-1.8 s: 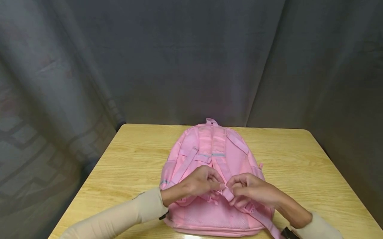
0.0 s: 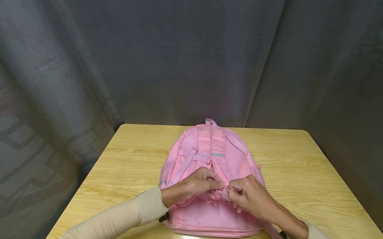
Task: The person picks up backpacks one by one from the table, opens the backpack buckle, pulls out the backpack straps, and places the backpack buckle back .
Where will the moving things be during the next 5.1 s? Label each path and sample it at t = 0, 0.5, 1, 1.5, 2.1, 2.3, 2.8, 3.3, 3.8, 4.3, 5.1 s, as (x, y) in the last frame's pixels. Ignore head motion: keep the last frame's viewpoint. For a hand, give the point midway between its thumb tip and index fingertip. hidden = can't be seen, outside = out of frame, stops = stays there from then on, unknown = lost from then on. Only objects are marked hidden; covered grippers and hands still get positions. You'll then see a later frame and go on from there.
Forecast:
right hand: (234, 199) (235, 198) (236, 201) (235, 198) (233, 195) (233, 195) (235, 196) (237, 196) (234, 192) (234, 185) (230, 191)

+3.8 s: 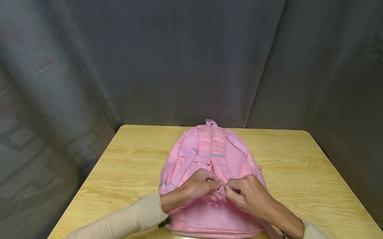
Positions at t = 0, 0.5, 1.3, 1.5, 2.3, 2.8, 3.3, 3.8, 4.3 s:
pink backpack chest strap: (224, 192) (227, 191) (230, 195) (231, 195) (234, 194) (232, 193) stops

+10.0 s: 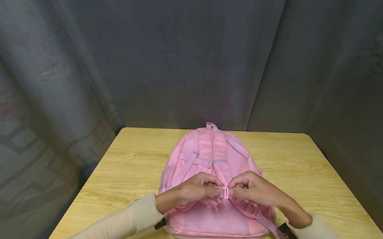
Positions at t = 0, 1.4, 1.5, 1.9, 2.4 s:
pink plastic backpack buckle: (223, 193) (216, 187) (214, 186) (210, 187) (210, 194)
pink backpack chest strap: (231, 193) (227, 188) (227, 187) (224, 187) (221, 194)
left hand: (227, 195) (220, 190) (218, 188) (212, 188) (211, 197)

